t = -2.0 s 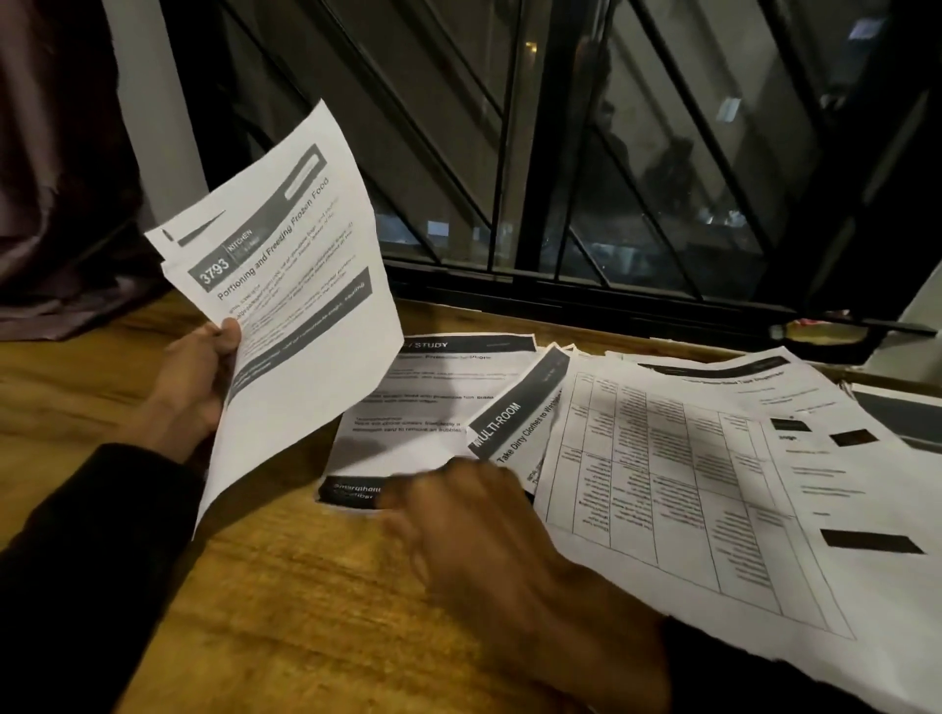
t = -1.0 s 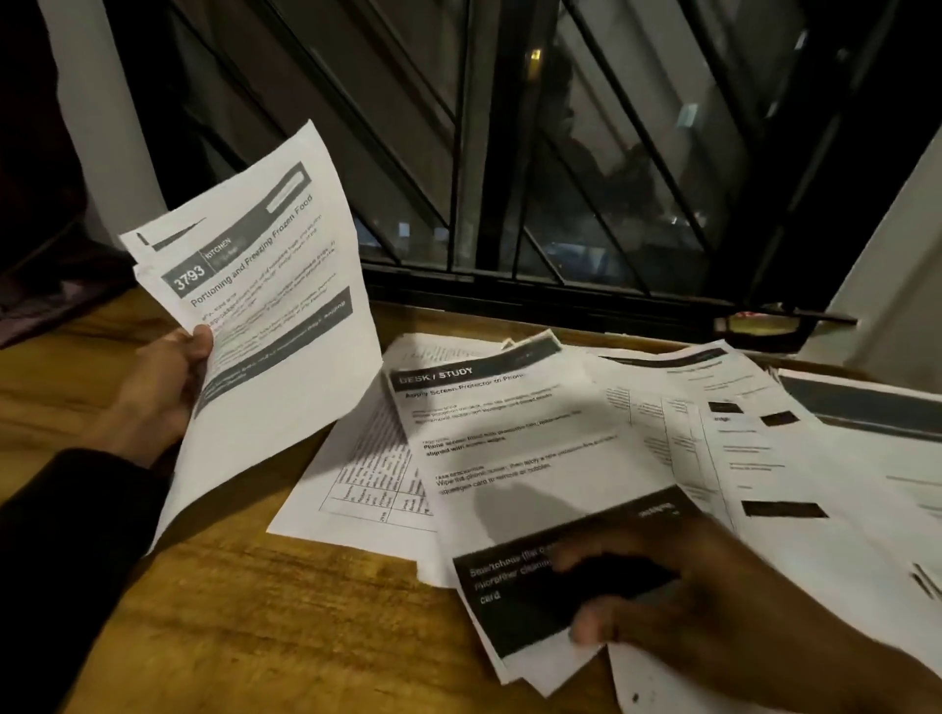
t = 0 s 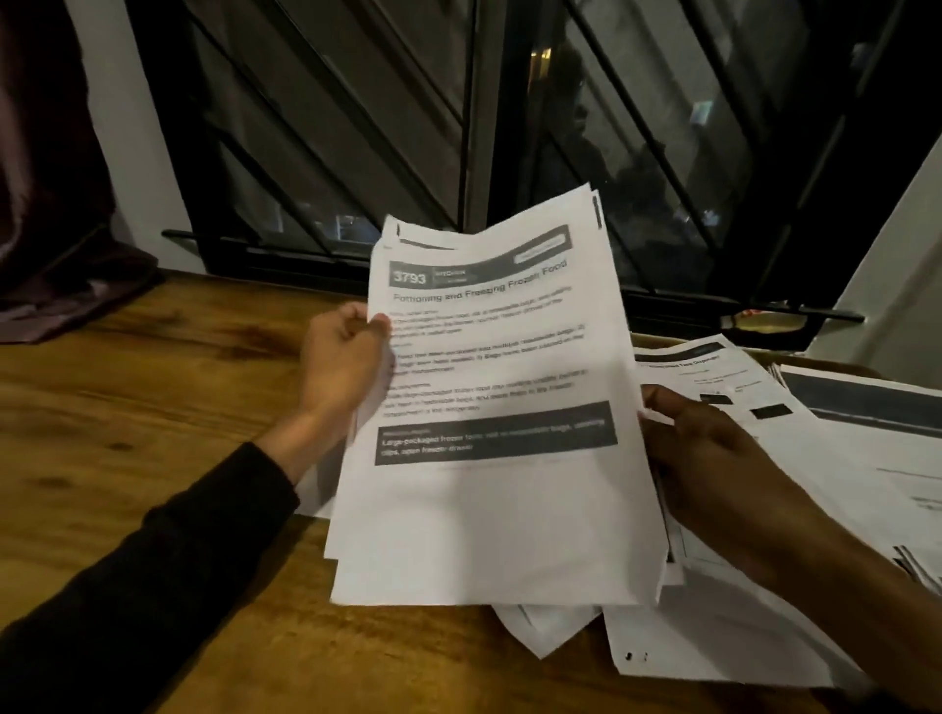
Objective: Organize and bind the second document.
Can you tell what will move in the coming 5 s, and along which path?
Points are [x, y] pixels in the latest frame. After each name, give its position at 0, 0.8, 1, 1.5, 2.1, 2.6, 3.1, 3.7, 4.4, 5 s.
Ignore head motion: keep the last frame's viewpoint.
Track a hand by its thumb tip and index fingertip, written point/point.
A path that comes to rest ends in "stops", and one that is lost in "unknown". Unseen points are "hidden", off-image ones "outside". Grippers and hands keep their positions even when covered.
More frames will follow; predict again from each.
stack of sheets headed 3793 Kitchen: [496, 405] [628, 442] [624, 441] [627, 438] [629, 440] [650, 448] [682, 416] [604, 381] outside [937, 357]
sheet with dense text table: [401, 437] [422, 427] [414, 397] [398, 235] [484, 263] [497, 317] [506, 389] [509, 320] hidden hidden
left hand: [382, 317]/[396, 320] [408, 472]/[379, 373] [366, 414]/[366, 337] [294, 300]/[297, 271] [344, 305]/[352, 282] [369, 343]/[382, 308] [431, 374]/[441, 320] [494, 365]/[504, 341] [673, 506]/[599, 408] [651, 486]/[568, 383]
right hand: [625, 404]/[599, 404] [676, 436]/[680, 431] [673, 434]/[679, 429] [679, 436]/[685, 428] [679, 432]/[683, 424] [680, 423]/[680, 420] [698, 405]/[692, 396] [675, 391]/[672, 376] [940, 410]/outside [935, 409]/[938, 401]

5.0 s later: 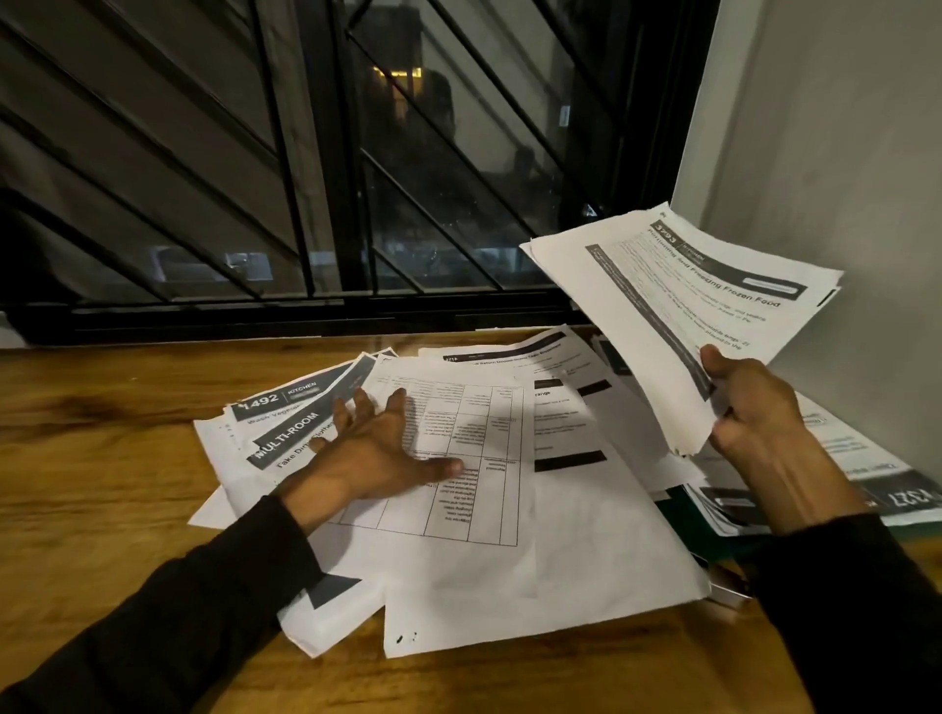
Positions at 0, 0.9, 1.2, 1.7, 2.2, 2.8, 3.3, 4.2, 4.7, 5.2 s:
stack of sheets headed 3793 Kitchen: [684, 309] [534, 383] [521, 420] [516, 391] [523, 419] [524, 432] [526, 431] [527, 432] [522, 431] [555, 412]
sheet with multi-column table: [442, 459] [379, 431] [382, 480] [371, 491] hidden hidden hidden hidden hidden hidden
Task ID text sheet: [221, 449] [221, 449] [221, 449] [221, 449] [221, 449] [234, 484] [208, 440] [188, 411] [80, 239] [306, 338]
sheet headed 1492 Kitchen: [272, 478] [272, 478] [272, 478] [272, 478] [272, 478] [303, 503] [291, 482] [298, 482] [265, 410] [204, 413]
sheet headed Multi-Room: [312, 442] [312, 442] [312, 442] [312, 442] [312, 442] [338, 438] [330, 425] [342, 434] [357, 428] [357, 428]
left hand: [473, 469]/[412, 389] [400, 342]/[411, 299] [403, 383]/[415, 343] [410, 389]/[389, 308] [331, 402]/[316, 389] [269, 407]/[227, 379] [231, 368]/[240, 361] [203, 348]/[237, 359] outside/[45, 223] [91, 188]/[139, 240]
right hand: [690, 351]/[695, 344] [581, 381]/[562, 370] [565, 397]/[559, 385] [568, 370]/[574, 368] [558, 393]/[565, 392] [551, 416]/[561, 406] [554, 416]/[562, 410] [554, 417]/[561, 408] stops

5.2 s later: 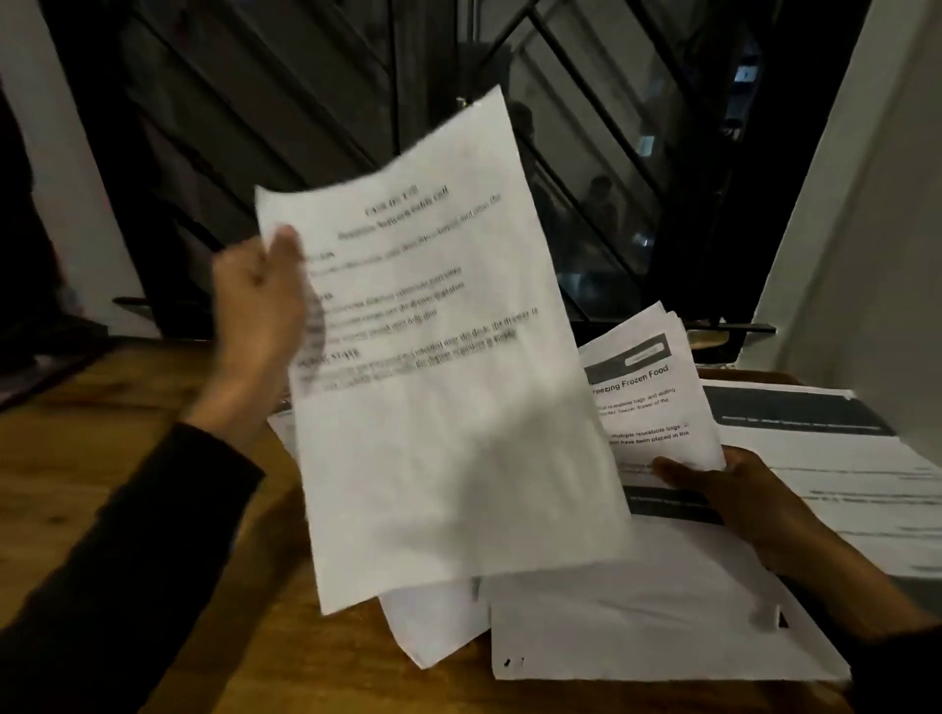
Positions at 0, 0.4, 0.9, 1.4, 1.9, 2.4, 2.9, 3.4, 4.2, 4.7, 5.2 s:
stack of sheets headed 3793 Kitchen: [655, 456] [658, 482] [681, 408] [722, 366] [586, 499] [598, 499] [600, 497] [600, 497] [599, 496] [601, 495] [615, 501]
Task ID text sheet: [434, 361] [476, 475] [448, 492] [443, 504] [442, 505] hidden hidden hidden hidden hidden hidden
blinkit sheet with QR code: hidden hidden hidden hidden hidden hidden hidden [365, 479] [368, 403] [370, 358] [431, 404]
sheet headed 1492 Kitchen: [330, 419] [291, 416] [291, 416] [291, 416] [291, 416] [349, 475] [371, 469] [384, 464] [373, 489] [366, 506] [366, 506]
sheet headed Multi-Room: [451, 447] [451, 447] [451, 447] [451, 447] [451, 447] [451, 447] [426, 452] [428, 452] [411, 470] stops
left hand: [269, 216]/[298, 260] [381, 341]/[408, 349] [376, 351]/[397, 368] [377, 363]/[396, 382] [445, 381]/[466, 397] [390, 518]/[333, 470] [381, 486]/[360, 429] [357, 454]/[354, 429] unknown
right hand: [653, 456]/[657, 447] [652, 458]/[655, 456] [718, 411]/[726, 404] [750, 388]/[758, 374] [622, 473]/[623, 451] [633, 480]/[634, 451] [632, 481]/[636, 451] [639, 477]/[643, 457] [635, 479]/[635, 447] stops

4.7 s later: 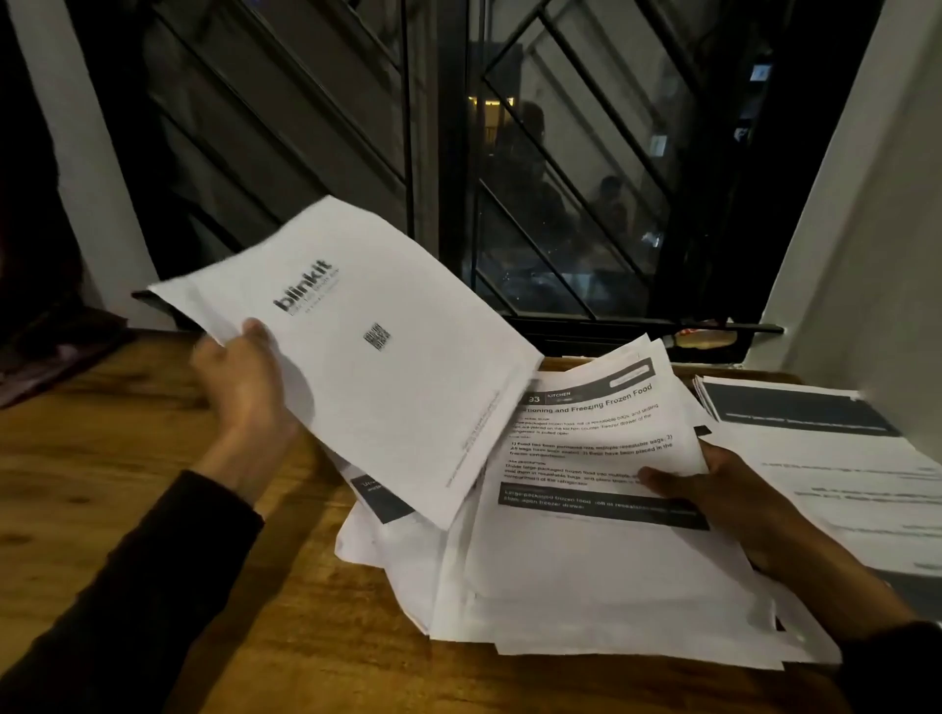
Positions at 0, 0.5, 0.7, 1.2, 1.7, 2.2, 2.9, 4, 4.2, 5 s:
stack of sheets headed 3793 Kitchen: [603, 489] [618, 494] [624, 493] [686, 399] [788, 323] [594, 444] [572, 264] [571, 322] [566, 334] [505, 344]
blinkit sheet with QR code: [380, 350] [439, 397] [449, 399] [460, 431] [465, 432] [418, 459] hidden hidden hidden hidden
left hand: [263, 324]/[270, 336] [344, 351]/[339, 343] [352, 354]/[346, 342] [365, 368]/[351, 355] [368, 368]/[355, 355] [413, 366]/[422, 359] [503, 190]/[494, 168] [498, 342]/[499, 334] [497, 360]/[493, 352] [457, 375]/[455, 373]
right hand: [636, 474]/[638, 445] [638, 475]/[637, 449] [638, 475]/[640, 449] [731, 399]/[742, 391] [855, 390]/[854, 396] [642, 421]/[642, 406] [652, 220]/[670, 197] [650, 370]/[646, 347] [633, 409]/[624, 388] [631, 470]/[603, 450]

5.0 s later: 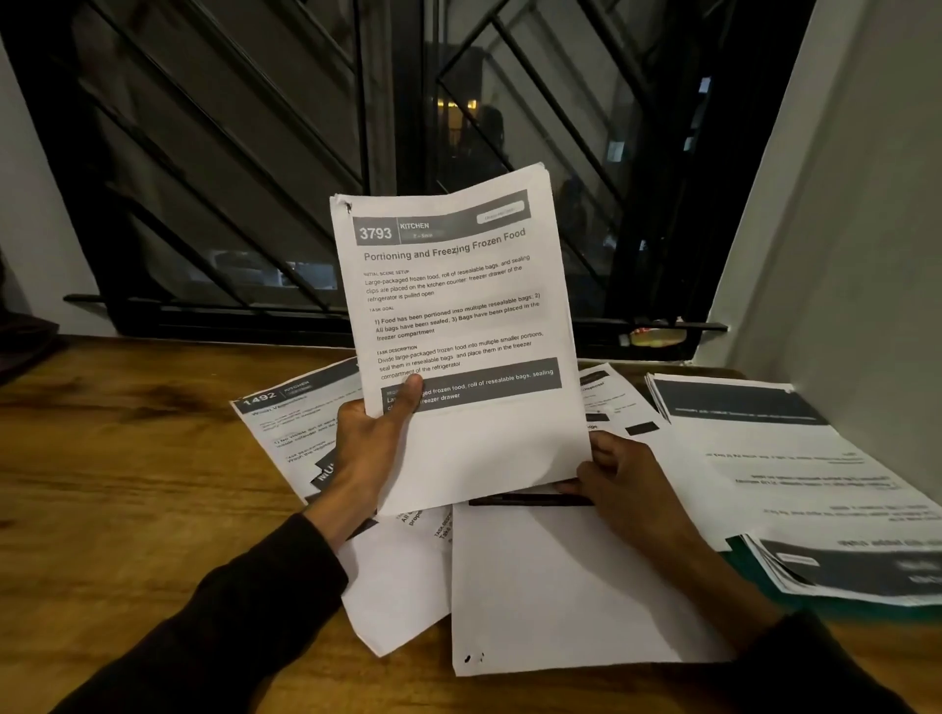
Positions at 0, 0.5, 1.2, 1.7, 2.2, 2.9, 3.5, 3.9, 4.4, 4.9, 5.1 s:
stack of sheets headed 3793 Kitchen: [464, 346] [447, 347] [407, 323] [445, 331] [496, 350] [490, 355] [475, 433] [475, 434] [480, 443] [473, 454] [467, 456]
sheet with black bars and staple holes: [559, 552] [559, 552] [499, 515] [524, 577] stops
left hand: [415, 378]/[414, 376] [413, 369]/[408, 370] [376, 359]/[373, 358] [399, 363]/[397, 357] [440, 376]/[439, 379] [411, 340]/[415, 333] [408, 404]/[418, 395] [406, 403]/[414, 394] [418, 414]/[391, 362] [379, 377]/[417, 390] [409, 392]/[424, 397]
right hand: [587, 466]/[560, 448] [587, 455]/[568, 447] [521, 456]/[514, 431] [554, 428]/[552, 413] [572, 400]/[571, 378] [568, 415]/[559, 396] [575, 446]/[579, 427] [575, 443]/[579, 436] [557, 454]/[559, 429] [430, 583]/[432, 450] [459, 492]/[453, 428]

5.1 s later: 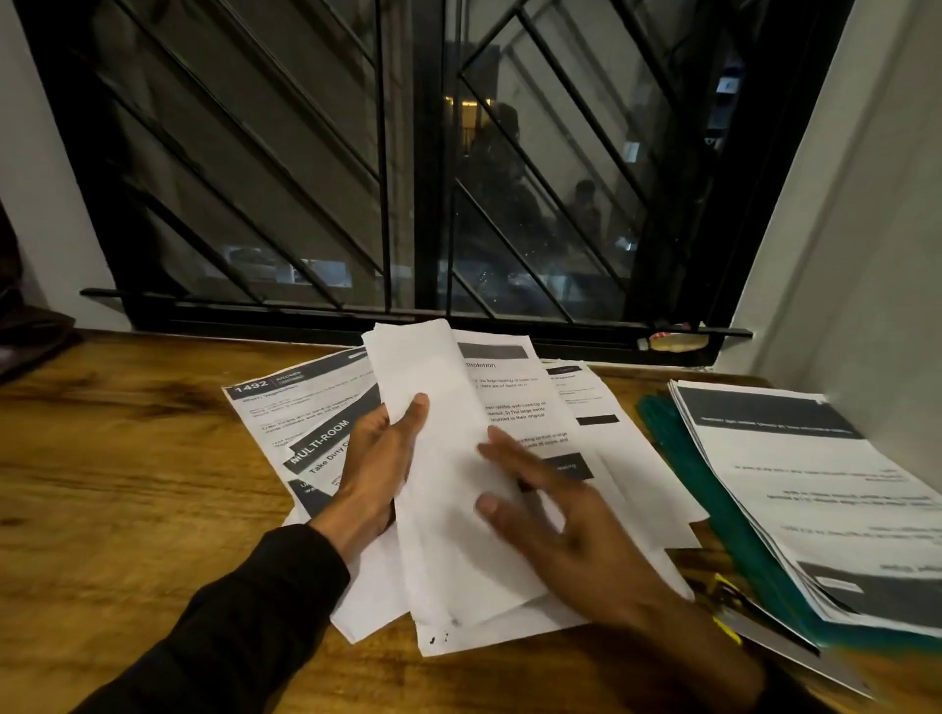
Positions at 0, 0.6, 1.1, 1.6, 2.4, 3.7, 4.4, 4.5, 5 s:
stack of sheets headed 3793 Kitchen: [486, 464] [494, 440] [492, 445] [490, 449] [494, 445] [492, 447] [486, 457] [486, 456] [495, 441]
left hand: [425, 395]/[440, 401] [422, 385]/[430, 379] [416, 383]/[423, 380] [387, 359]/[405, 360] [413, 382]/[423, 379] [409, 382]/[416, 378] [380, 359]/[395, 362] [401, 368]/[413, 368] [413, 379]/[425, 373]
right hand: [481, 504]/[474, 435] [606, 441]/[609, 421] [597, 443]/[607, 426] [467, 564]/[454, 478] [605, 445]/[610, 426] [599, 438]/[608, 434] [465, 570]/[448, 494] [469, 556]/[452, 489] [599, 441]/[603, 424]

